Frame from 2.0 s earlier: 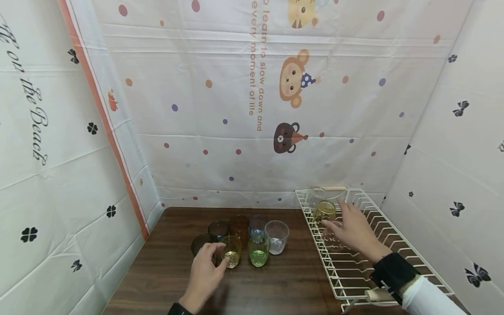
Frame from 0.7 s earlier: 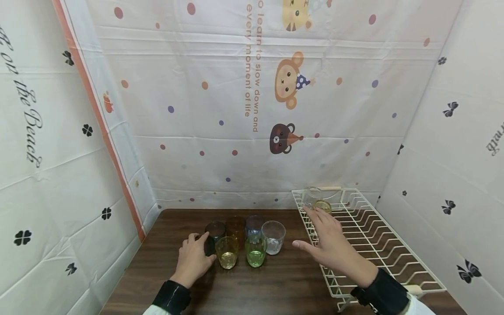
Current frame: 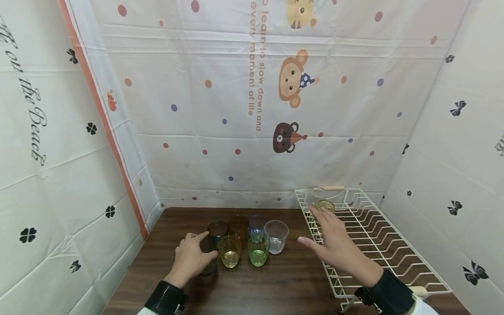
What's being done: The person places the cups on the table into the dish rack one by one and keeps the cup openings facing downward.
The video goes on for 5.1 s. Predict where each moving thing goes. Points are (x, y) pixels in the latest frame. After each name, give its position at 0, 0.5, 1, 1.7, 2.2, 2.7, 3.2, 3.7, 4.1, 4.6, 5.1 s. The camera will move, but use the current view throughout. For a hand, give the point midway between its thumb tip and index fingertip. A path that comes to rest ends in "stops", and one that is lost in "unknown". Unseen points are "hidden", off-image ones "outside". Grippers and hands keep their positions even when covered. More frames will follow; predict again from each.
tall dark gray glass cup: (207, 255) (219, 250) (233, 239) (245, 236) (248, 235) (257, 241) (262, 244) (265, 245) (285, 234) (326, 230) (340, 243)
left hand: (212, 245) (219, 234) (225, 232) (243, 228) (245, 228) (254, 235) (258, 236) (261, 236) (258, 241) (249, 241) (232, 239)
right hand: (307, 225) (307, 223) (303, 223) (285, 234) (274, 235) (264, 237) (263, 239) (269, 237) (291, 228) (332, 223) (344, 237)

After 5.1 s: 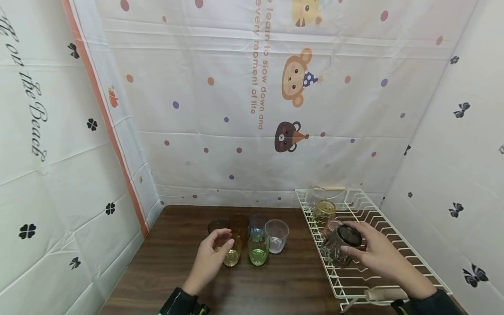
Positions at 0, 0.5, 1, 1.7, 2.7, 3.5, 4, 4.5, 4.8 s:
tall dark gray glass cup: (342, 244) (345, 248) (348, 251) (348, 259) (349, 259) (353, 247) stops
left hand: (233, 237) (232, 241) (229, 244) (229, 247) (230, 248) (232, 250) (238, 247) stops
right hand: (345, 238) (349, 241) (354, 241) (351, 250) (348, 246) (333, 238) (314, 234) (307, 229) (304, 230)

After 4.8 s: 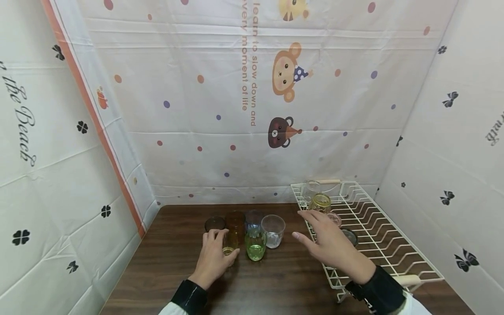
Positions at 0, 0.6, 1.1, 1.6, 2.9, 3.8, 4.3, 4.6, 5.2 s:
pale yellow glass cup: (230, 245) (236, 245) (240, 239) (247, 236) (258, 240) (267, 247) (310, 233) (328, 236) (351, 251)
left hand: (235, 243) (235, 236) (235, 233) (239, 232) (256, 235) (264, 243) (259, 247) (252, 247) (245, 246)
right hand: (298, 224) (292, 226) (290, 227) (290, 226) (263, 234) (272, 241) (314, 229) (332, 232) (354, 245)

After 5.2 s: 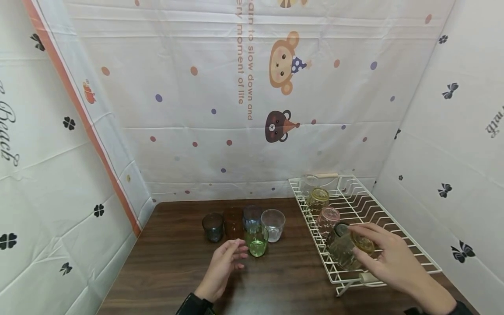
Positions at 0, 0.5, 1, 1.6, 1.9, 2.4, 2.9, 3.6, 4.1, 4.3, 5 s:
pale yellow glass cup: (352, 249) (359, 252) (352, 258) (349, 262) (349, 264) (349, 264) (353, 263) stops
left hand: (244, 244) (241, 245) (239, 245) (238, 244) (238, 245) (238, 244) (235, 243) (241, 231) (227, 224) (222, 224) (217, 224)
right hand: (354, 242) (361, 243) (354, 251) (344, 263) (343, 265) (343, 261) (356, 223) (310, 210) (272, 225) (267, 228) (267, 233)

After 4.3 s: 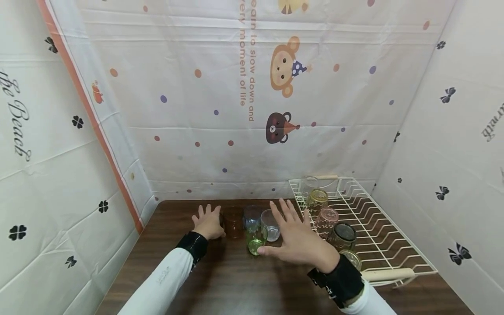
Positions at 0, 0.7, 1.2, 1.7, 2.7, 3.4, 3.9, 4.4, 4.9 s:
short smoky gray glass cup: (216, 224) (218, 224) (212, 234) (216, 238) (252, 227) (258, 225) (262, 227) (272, 220) (309, 192)
left hand: (223, 222) (217, 222) (217, 228) (220, 229) (248, 218) (253, 220) (258, 221) (258, 224) (252, 228)
right hand: (265, 226) (266, 231) (264, 230) (264, 232) (265, 226) (260, 223) (262, 224) (274, 218) (312, 190)

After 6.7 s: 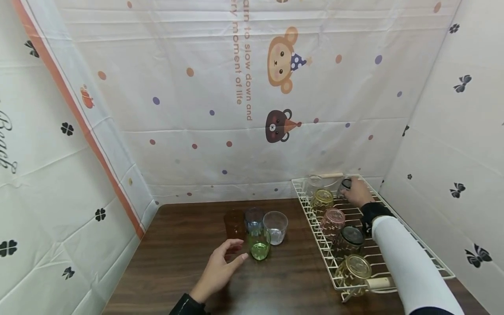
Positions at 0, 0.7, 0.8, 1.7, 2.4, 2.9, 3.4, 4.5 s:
left hand: (247, 250) (245, 251) (244, 251) (245, 252) (240, 233) (241, 218) (244, 220) (234, 216)

